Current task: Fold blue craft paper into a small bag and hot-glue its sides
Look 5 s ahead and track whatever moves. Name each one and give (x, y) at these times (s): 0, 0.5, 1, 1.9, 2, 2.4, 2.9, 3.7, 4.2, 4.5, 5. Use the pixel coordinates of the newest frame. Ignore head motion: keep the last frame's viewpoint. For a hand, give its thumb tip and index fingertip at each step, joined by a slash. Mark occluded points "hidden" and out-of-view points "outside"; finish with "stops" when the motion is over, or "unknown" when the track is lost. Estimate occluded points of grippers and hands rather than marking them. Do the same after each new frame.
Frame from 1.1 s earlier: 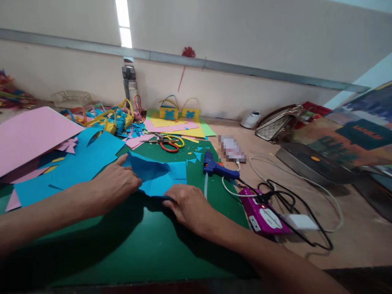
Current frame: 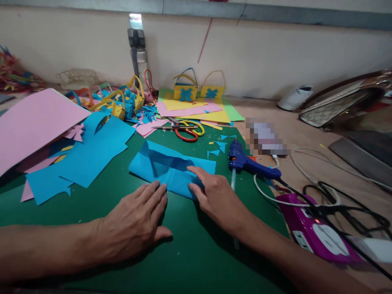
blue folded craft paper: (171, 171) (172, 171) (171, 169) (175, 170) (177, 170) (176, 172) (177, 174) stops
left hand: (173, 231)/(167, 197) (178, 241)/(175, 195) (180, 236)/(180, 192) (179, 223)/(177, 194) (179, 218)/(174, 197) (176, 212)/(169, 204) (168, 209)/(169, 199) (165, 208)/(168, 197) (165, 208)/(164, 197) stops
right hand: (190, 183)/(185, 167) (195, 187)/(187, 171) (201, 187)/(195, 185) (200, 194)/(194, 188) (196, 199)/(189, 193) (195, 194)/(193, 192) (190, 202)/(182, 180) (179, 182)/(187, 190) (175, 185)/(184, 195) (175, 186)/(181, 197) (181, 187)/(190, 197)

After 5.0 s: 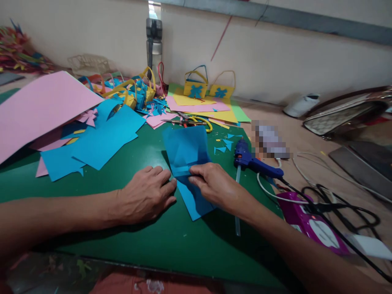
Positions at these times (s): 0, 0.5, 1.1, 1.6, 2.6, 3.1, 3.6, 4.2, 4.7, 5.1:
blue folded craft paper: (189, 167) (191, 166) (193, 166) (193, 166) (193, 166) (192, 167) (190, 165) (199, 165) stops
right hand: (190, 178)/(200, 186) (196, 179)/(197, 187) (205, 178)/(200, 186) (202, 174)/(199, 184) (207, 179)/(205, 190) (202, 184)/(207, 192) (204, 186)/(204, 193) (201, 194)/(198, 200) (197, 192)/(190, 188) (201, 187)/(184, 181)

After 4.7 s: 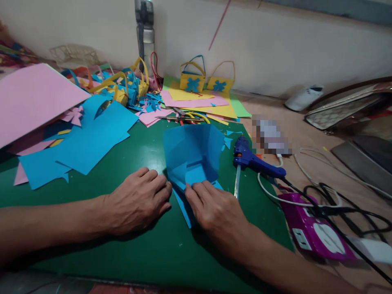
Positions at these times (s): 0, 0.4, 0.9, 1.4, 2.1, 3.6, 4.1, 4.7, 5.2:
blue folded craft paper: (194, 163) (196, 164) (203, 164) (206, 169) (197, 169) (198, 172) (200, 169) (204, 164) (202, 166)
left hand: (171, 203)/(169, 189) (169, 199)/(167, 189) (165, 198)/(168, 186) (173, 229)/(176, 207) (182, 241)/(186, 207) (195, 236)/(182, 192) (198, 237)/(180, 197) (196, 234)/(173, 217) (192, 228)/(176, 210)
right hand: (194, 197)/(186, 192) (197, 190)/(179, 184) (197, 197)/(186, 196) (190, 204)/(186, 203) (201, 206)/(186, 195) (212, 217)/(196, 194) (201, 206)/(186, 192) (190, 196)/(194, 203) (189, 198)/(189, 200)

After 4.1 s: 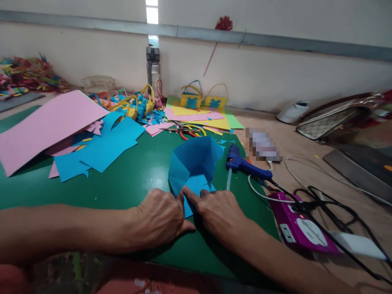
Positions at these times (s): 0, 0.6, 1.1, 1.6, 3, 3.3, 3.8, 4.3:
blue folded craft paper: (195, 170) (198, 166) (196, 167) (193, 168) (191, 170) (190, 169) (191, 162) (194, 160)
left hand: (192, 228)/(178, 194) (191, 224)/(171, 210) (188, 221)/(174, 206) (187, 220)/(171, 209) (167, 215)/(166, 215) (173, 220)/(172, 203) (176, 207)/(182, 196) (175, 177)/(169, 179)
right hand: (196, 201)/(183, 190) (187, 193)/(191, 201) (185, 194)/(186, 198) (186, 199)/(186, 199) (177, 222)/(186, 194) (176, 223)/(185, 194) (190, 190)/(184, 189) (195, 185)/(195, 195)

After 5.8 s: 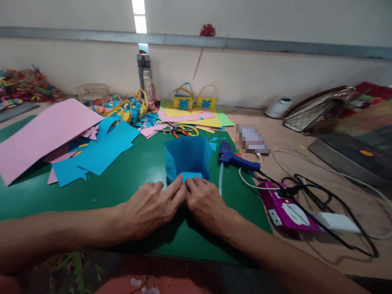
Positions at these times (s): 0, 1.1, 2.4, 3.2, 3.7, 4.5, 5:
blue hot glue gun: (232, 158) (232, 158) hidden (216, 215) (206, 199) (204, 195) (208, 197)
left hand: (168, 199)/(183, 187) (168, 194)/(173, 190) (163, 189)/(167, 193) (170, 183)/(166, 189) (170, 179)/(167, 185) stops
right hand: (186, 193)/(182, 188) (190, 210)/(184, 200) unknown

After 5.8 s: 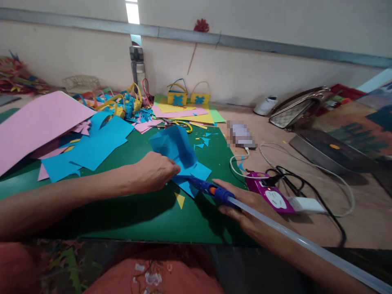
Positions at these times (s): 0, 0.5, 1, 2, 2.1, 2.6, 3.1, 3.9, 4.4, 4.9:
blue folded craft paper: (179, 158) (178, 157) (177, 157) (182, 156) (181, 155) (185, 156) (184, 154) (186, 155) stops
blue hot glue gun: (212, 190) (213, 189) (210, 193) (236, 159) (231, 154) stops
left hand: (168, 171)/(165, 177) (168, 171)/(165, 178) (167, 172)/(165, 178) (162, 173)/(165, 175) (161, 171)/(163, 173) (164, 175)/(167, 175) (168, 177)/(168, 177) (171, 184)/(169, 183) stops
right hand: (222, 203)/(206, 184) (222, 203)/(209, 180) (220, 206)/(205, 184) (242, 167)/(233, 146) (241, 160)/(231, 142) (240, 159)/(227, 150) (190, 175)/(184, 172) (187, 177)/(179, 173) (182, 175)/(178, 175) (194, 181)/(186, 174)

